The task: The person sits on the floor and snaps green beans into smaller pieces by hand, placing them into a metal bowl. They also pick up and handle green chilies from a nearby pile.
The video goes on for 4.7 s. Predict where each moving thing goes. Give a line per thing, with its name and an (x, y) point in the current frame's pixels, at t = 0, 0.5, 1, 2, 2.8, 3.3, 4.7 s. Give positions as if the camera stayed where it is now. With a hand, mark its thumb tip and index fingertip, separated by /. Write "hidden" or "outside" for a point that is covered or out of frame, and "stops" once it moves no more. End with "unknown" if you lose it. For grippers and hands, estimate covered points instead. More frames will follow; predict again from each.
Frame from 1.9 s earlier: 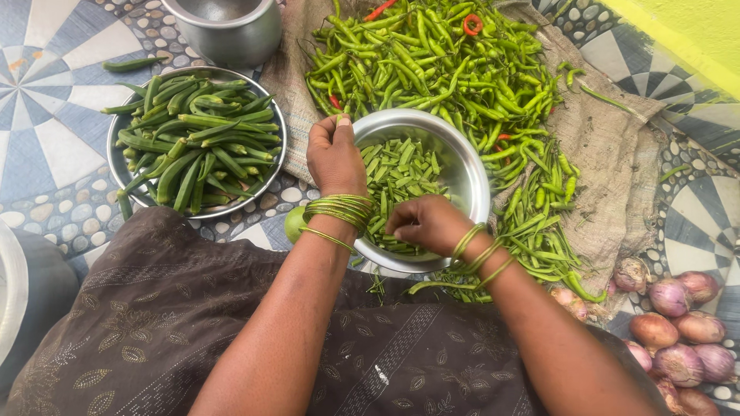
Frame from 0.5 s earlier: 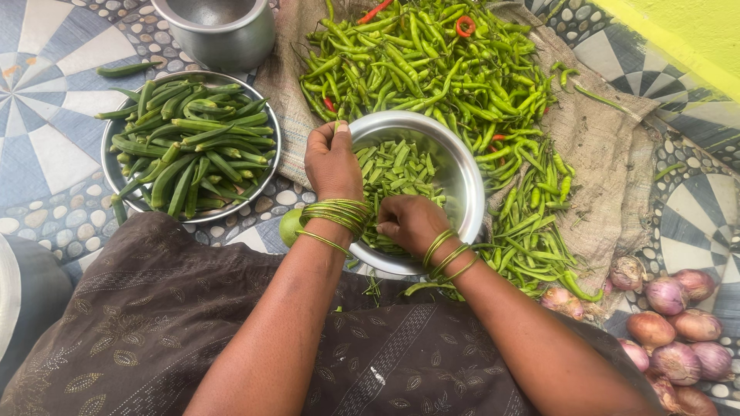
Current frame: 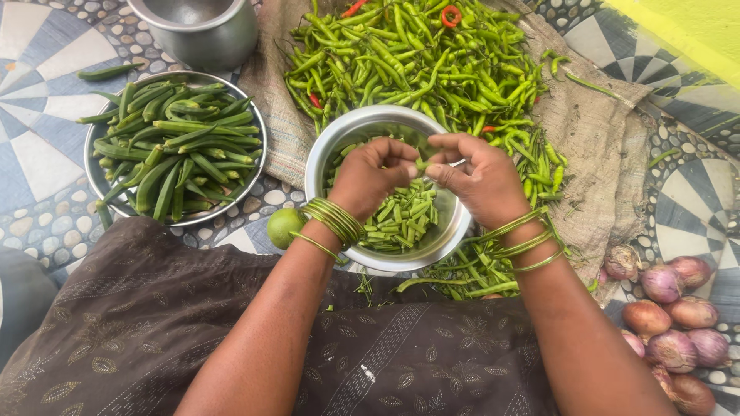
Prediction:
green bean: hidden hidden hidden hidden (542, 185) (446, 165) (433, 146)
left hand: (412, 169)/(412, 157) (420, 184)/(415, 176) (392, 145)/(391, 147) (383, 156)/(380, 151) (391, 159)/(389, 155) (429, 178)/(428, 166) (416, 152)/(423, 147)
right hand: (428, 169)/(427, 142) (432, 187)/(433, 175) (425, 168)/(420, 166) (491, 171)/(491, 156) (545, 186)/(550, 182) (480, 171)/(473, 163) (442, 170)/(447, 169)

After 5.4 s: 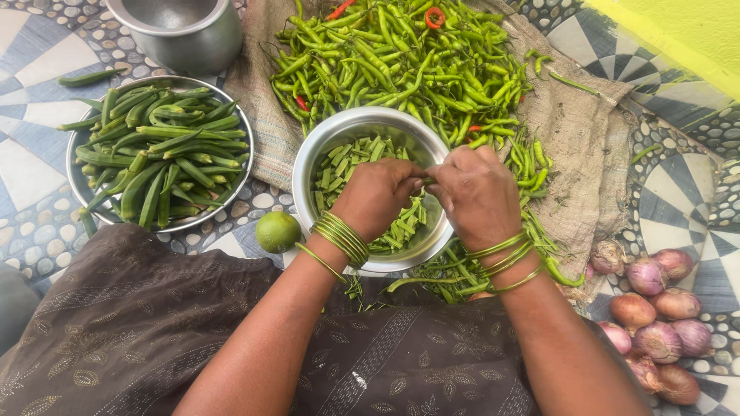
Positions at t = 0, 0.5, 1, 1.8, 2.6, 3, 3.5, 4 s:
green bean: (425, 178) (420, 189) (475, 168) (366, 131) (416, 187) (416, 176) (393, 173) (408, 164)
left hand: (419, 182)/(423, 177) (417, 189)/(412, 182) (413, 177)/(412, 172) (368, 136)/(366, 130) (406, 191)/(409, 190) (414, 174)/(414, 175) (374, 162)/(380, 163) (400, 162)/(399, 155)
right hand: (429, 193)/(432, 175) (423, 195)/(427, 190) (479, 153)/(471, 150) (396, 279)/(380, 275) (414, 197)/(422, 193) (420, 170)/(422, 174) (402, 173)/(406, 175) (411, 190)/(420, 163)

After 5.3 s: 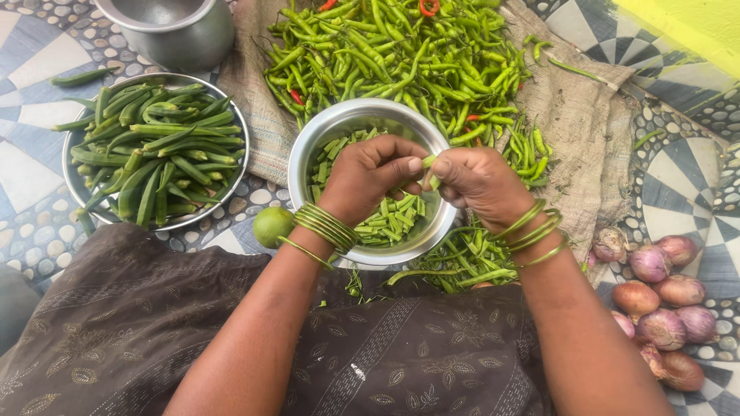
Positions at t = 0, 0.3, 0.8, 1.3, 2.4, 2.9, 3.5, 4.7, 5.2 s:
green bean: (428, 165) (416, 149) (423, 157) (423, 159) (419, 167) hidden hidden hidden hidden
left hand: (419, 163)/(424, 156) (408, 153)/(413, 146) (415, 164)/(413, 152) (413, 165)/(415, 151) (417, 179)/(415, 165) (424, 167)/(414, 160) (418, 188)/(419, 172) (358, 153)/(343, 147) (357, 152)/(345, 140)
right hand: (441, 161)/(435, 181) (470, 135)/(457, 145) (425, 164)/(424, 169) (435, 158)/(431, 161) (419, 164)/(421, 157) (435, 149)/(416, 159) (418, 179)/(432, 204) (499, 193)/(516, 182) (490, 176)/(506, 175)

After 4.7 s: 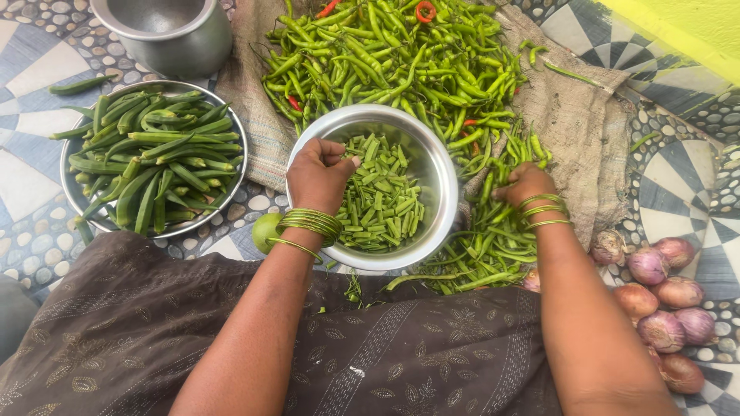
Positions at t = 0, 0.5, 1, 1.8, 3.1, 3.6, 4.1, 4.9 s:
green bean: hidden hidden hidden (448, 197) (455, 177) (408, 154) (395, 173) (402, 166)
left hand: (356, 158)/(341, 152) (355, 157)/(343, 145) (366, 176)/(349, 162) (446, 205)/(440, 194) (448, 180)/(444, 173) (397, 144)/(389, 137) (387, 180)/(386, 173) (400, 171)/(394, 159)
right hand: (497, 196)/(514, 185) (488, 179)/(504, 179) (489, 205)/(500, 201) (454, 195)/(451, 192) (470, 179)/(462, 180) (411, 183)/(409, 171) (402, 184)/(399, 171) (401, 172)/(398, 165)

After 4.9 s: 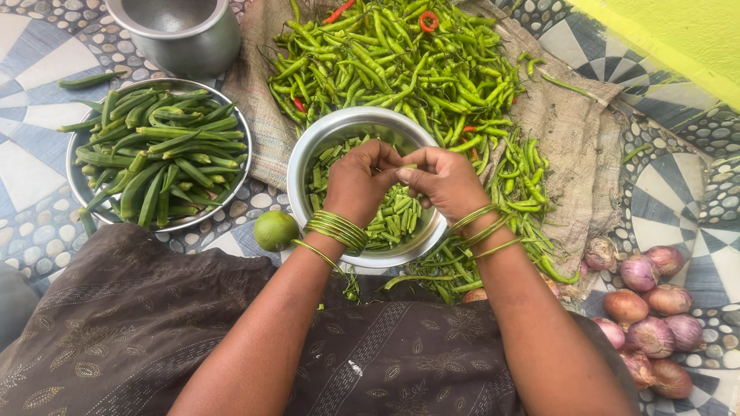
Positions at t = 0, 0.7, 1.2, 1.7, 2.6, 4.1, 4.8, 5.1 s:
green bean: hidden hidden hidden (527, 205) (443, 166) (375, 118) (424, 187) (426, 190)
left hand: (402, 172)/(396, 161) (395, 171)/(395, 175) (356, 148)/(346, 150) (346, 146)/(335, 138) (427, 184)/(435, 153) (381, 130)/(379, 116) (413, 182)/(422, 163) (415, 197)/(416, 200)
right hand: (403, 173)/(400, 167) (404, 172)/(403, 173) (444, 161)/(441, 159) (546, 183)/(546, 183) (458, 174)/(462, 187) (423, 262)/(415, 251) (429, 193)/(434, 192) (429, 203)/(436, 202)

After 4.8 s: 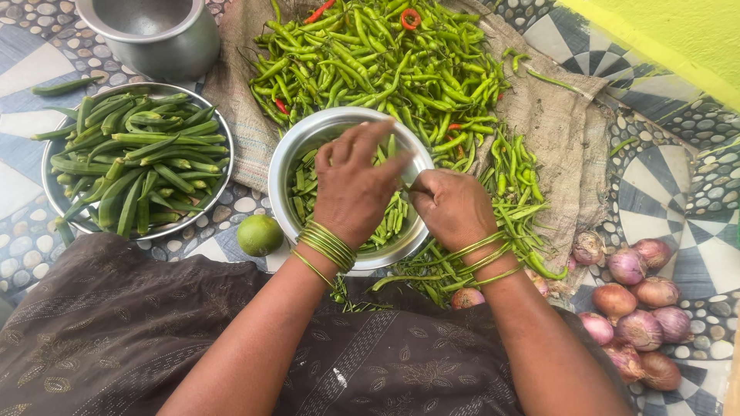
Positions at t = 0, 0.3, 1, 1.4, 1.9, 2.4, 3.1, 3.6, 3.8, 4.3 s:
green bean: (406, 187) (408, 191) (345, 170) (390, 179) (420, 239) (413, 198) (422, 176) (370, 170) (391, 184) (398, 178)
left hand: (394, 183)/(401, 164) (397, 197)/(399, 200) (344, 143)/(343, 142) (387, 161)/(381, 155) (413, 229)/(411, 217) (407, 194)/(395, 188) (415, 191)/(411, 177) (365, 172)/(366, 168) (384, 182)/(385, 176) (396, 175)/(394, 175)
right hand: (411, 194)/(417, 192) (412, 203)/(419, 202) (368, 265)/(373, 264) (391, 197)/(392, 211) (424, 267)/(423, 257) (417, 208)/(422, 209) (437, 169)/(431, 173) (385, 208)/(389, 191) (401, 192)/(401, 183) (402, 182)/(400, 193)

